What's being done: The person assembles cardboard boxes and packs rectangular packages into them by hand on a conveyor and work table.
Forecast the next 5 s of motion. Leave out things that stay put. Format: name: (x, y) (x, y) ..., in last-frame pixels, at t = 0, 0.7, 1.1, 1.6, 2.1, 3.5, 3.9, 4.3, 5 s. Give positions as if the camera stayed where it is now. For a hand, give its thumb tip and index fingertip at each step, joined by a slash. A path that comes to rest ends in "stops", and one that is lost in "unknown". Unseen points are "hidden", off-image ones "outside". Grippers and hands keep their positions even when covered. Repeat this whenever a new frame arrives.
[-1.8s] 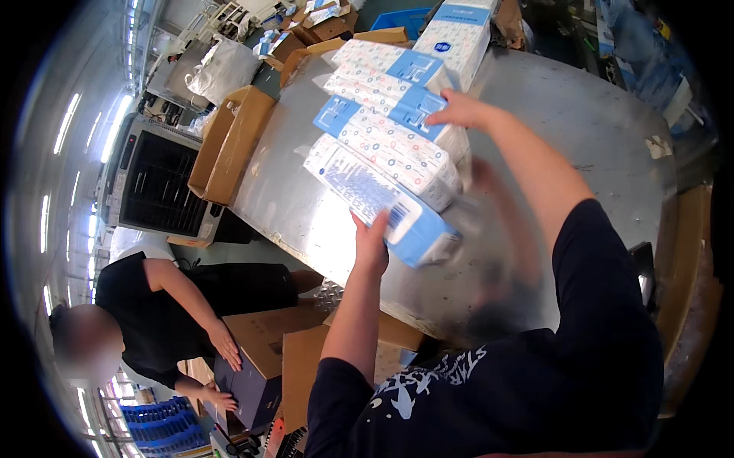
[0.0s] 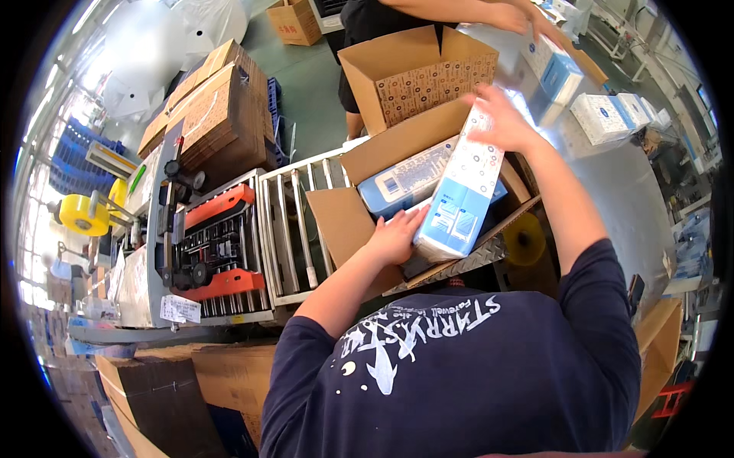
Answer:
cardboard box with navy top: (419, 206) (419, 206) (406, 199) (400, 197) (407, 197) (398, 195) (407, 199) (392, 189) (313, 192)
blue and white tissue pack: (427, 206) (442, 162) (413, 214) (413, 214) (413, 214) (413, 214) (413, 214) (413, 214) hidden
blue and white tissue pack: (464, 183) (470, 202) (428, 229) (419, 240) (420, 245) (424, 239) (431, 239) hidden hidden
left hand: (407, 247)/(422, 211) (397, 220)/(399, 197) (323, 234)/(305, 206) (319, 233)/(295, 209) (328, 227)/(304, 203) (397, 259)/(366, 230) (403, 307)/(396, 280) (383, 232)/(353, 200) (295, 175)/(282, 175)
right hand: (477, 147)/(470, 109) (491, 214)/(450, 191) (452, 245)/(411, 227) (420, 246)/(379, 232) (421, 226)/(415, 238) (454, 220)/(445, 203) (473, 168)/(459, 169) (417, 137)/(404, 114) (398, 168)/(412, 151)

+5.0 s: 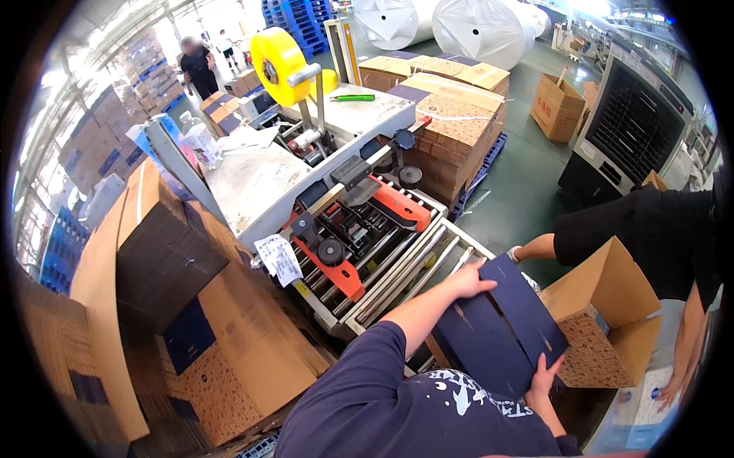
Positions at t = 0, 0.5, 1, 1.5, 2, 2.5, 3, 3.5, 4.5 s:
cardboard box with navy top: (499, 326) (392, 225) (352, 231) (352, 231) (352, 231) hidden hidden hidden hidden
cardboard box with navy top: (235, 349) (235, 349) (235, 349) (243, 351) (234, 451) outside outside (561, 428) (562, 412)
left hand: (493, 283)/(479, 262) (423, 246)/(413, 215) (350, 342)/(336, 315) (316, 397)/(315, 377) outside outside (586, 372)/(604, 322) (513, 452)/(538, 419) (442, 379)/(440, 366)
right hand: (544, 355)/(560, 350) (461, 245)/(487, 237) (419, 238)/(425, 234) (459, 400)/(460, 393) (518, 417)/(516, 409) outside/(575, 438) outside/(611, 440) (557, 421)/(576, 394) (602, 418)/(606, 410)

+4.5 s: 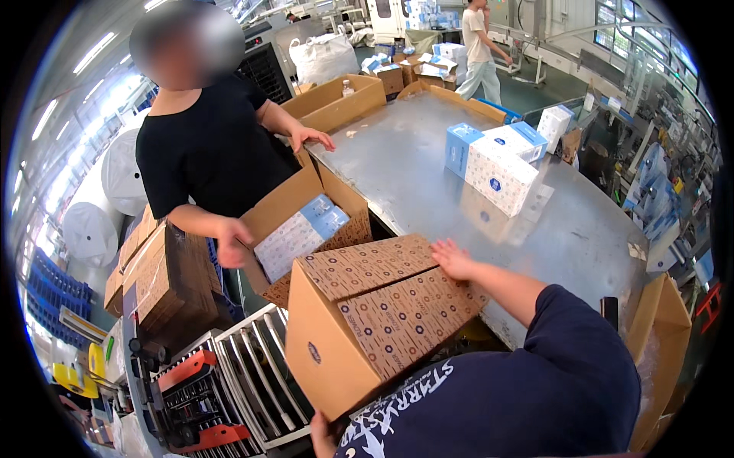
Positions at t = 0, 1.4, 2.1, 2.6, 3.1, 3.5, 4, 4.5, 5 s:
cardboard box with navy top: (378, 321) (370, 332) (398, 281) stops
blue and white tissue pack: (491, 168) (491, 168) (466, 175) (431, 187) (424, 188) (458, 205) (448, 196) (442, 204) (456, 240)
blue and white tissue pack: (516, 141) (516, 141) (516, 141) (494, 143) (499, 161) (510, 196) (478, 200) (484, 199) (498, 244)
blue and white tissue pack: (554, 126) (554, 126) (554, 126) (554, 126) (554, 126) (554, 126) (550, 159) (497, 172) (530, 238)
left hand: (316, 410)/(311, 404) (327, 406)/(299, 391) (486, 310)/(491, 300) (427, 221)/(406, 199) (425, 224)/(400, 210) (438, 242)/(431, 228) (454, 246)/(430, 207) (444, 231)/(433, 219) (450, 261)/(444, 235)
right hand: (427, 260)/(428, 247) (438, 319)/(429, 300) (506, 195)/(503, 195) (445, 184)/(451, 175) (490, 209)/(484, 193) (532, 203)/(529, 207) (563, 173)/(574, 152) (514, 220)/(517, 192) (548, 223)/(524, 229)

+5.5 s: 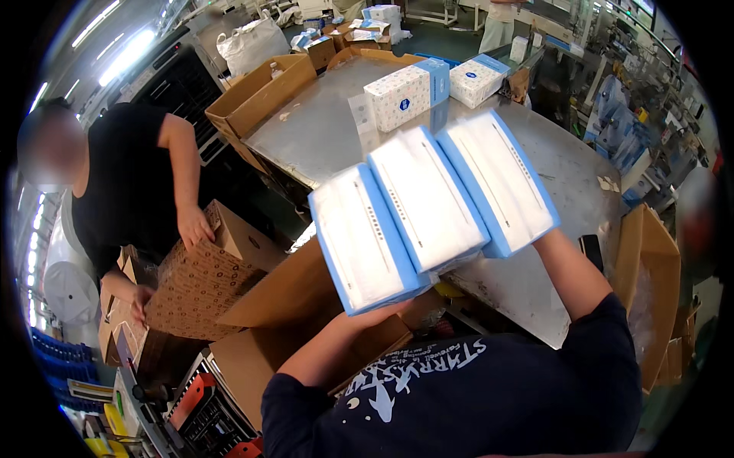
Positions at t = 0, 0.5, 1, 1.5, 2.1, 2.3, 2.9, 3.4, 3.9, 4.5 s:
blue and white tissue pack: (361, 240) (250, 326) (308, 306) (342, 331) (386, 281) (383, 277) (376, 309) (367, 347) (390, 327) (390, 327)
blue and white tissue pack: (427, 200) (299, 353) (362, 323) (362, 323) (362, 323) (362, 323) (334, 308) (357, 315) (369, 307) (369, 307)
blue and white tissue pack: (499, 183) (368, 344) (368, 344) (368, 344) (349, 254) (331, 291) (350, 287) stops
left hand: (407, 298)/(410, 271) (240, 358)/(246, 320) (316, 328)/(299, 300) (350, 308)/(318, 287) (360, 272)/(345, 239) (371, 274)/(361, 253) (338, 302)/(355, 274) (346, 361)/(347, 332) (387, 348)/(387, 321) (409, 307)/(413, 293)
right hand: (493, 170)/(475, 166) (417, 362)/(408, 353) (340, 327)/(327, 321) (337, 321)/(307, 326) (400, 288)/(373, 306) (410, 281)/(372, 286) (402, 312)/(353, 317) (413, 318)/(388, 319) (517, 204)/(510, 190) (611, 287)/(609, 282)

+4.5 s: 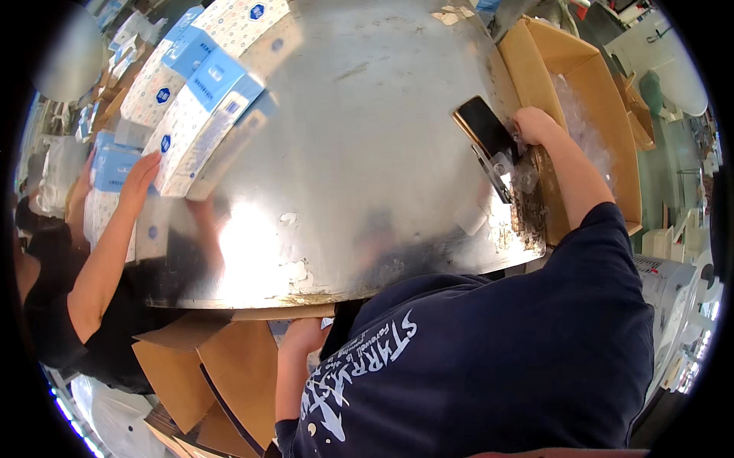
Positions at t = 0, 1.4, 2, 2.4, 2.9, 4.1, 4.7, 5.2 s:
cardboard box with navy top: (270, 361) (270, 361) (270, 361) (270, 361) (270, 361) (270, 361) (270, 361) (313, 397)
blue and white tissue pack: hidden (222, 76) (211, 138) (211, 138) (211, 138) outside (284, 450) outside
blue and white tissue pack: hidden hidden (157, 99) (178, 91) (244, 98) (135, 335) (314, 437) outside
blue and white tissue pack: hidden hidden (164, 62) (164, 62) (201, 50) hidden (352, 455) (351, 452)
left hand: (333, 324)/(325, 303) (307, 334)/(304, 334) (310, 332)/(304, 341) (311, 329)/(301, 337) (283, 353)/(275, 353) outside/(161, 417) (327, 395)/(291, 389) (369, 410)/(334, 400)
right hand: (530, 133)/(524, 126) (238, 30)/(206, 20) (172, 115)/(166, 83) (209, 92)/(214, 71) (216, 51)/(210, 23) (313, 241)/(263, 231) (324, 319)/(318, 309) (342, 328)/(303, 295)

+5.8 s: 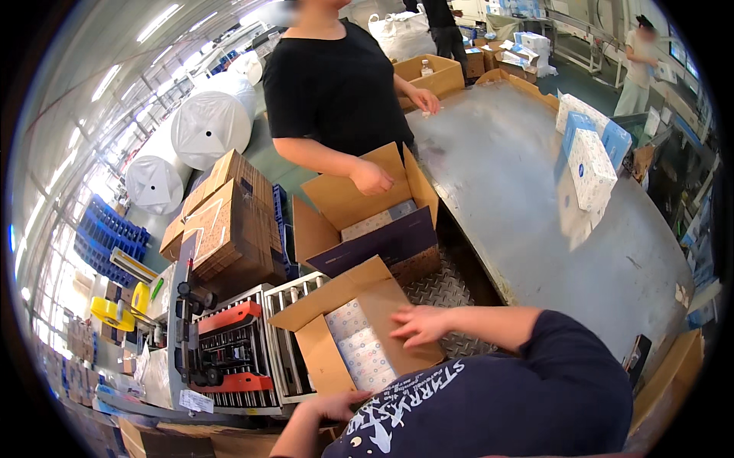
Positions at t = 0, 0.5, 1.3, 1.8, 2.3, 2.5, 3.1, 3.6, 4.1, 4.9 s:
cardboard box with navy top: (361, 338) (352, 349) (218, 339) (204, 344) (200, 367) (200, 367) (200, 367) hidden hidden hidden
cardboard box with navy top: hidden outside outside outside outside outside outside (327, 401) (366, 358) (348, 323)
left hand: (358, 421)/(369, 393) (348, 358)/(318, 340) (244, 334)/(227, 326) (252, 366)/(233, 358) outside/(301, 457) outside/(305, 452) outside (447, 436)/(427, 425) (266, 313)/(238, 286) (312, 389)/(310, 348)
right hand: (414, 344)/(399, 332) (387, 304)/(382, 294) (265, 309)/(276, 297) (232, 317)/(238, 303) (385, 376)/(385, 371) (372, 359)/(370, 350) (360, 327)/(353, 320) (347, 403)/(319, 376) (392, 352)/(375, 326) (361, 316)/(355, 301)

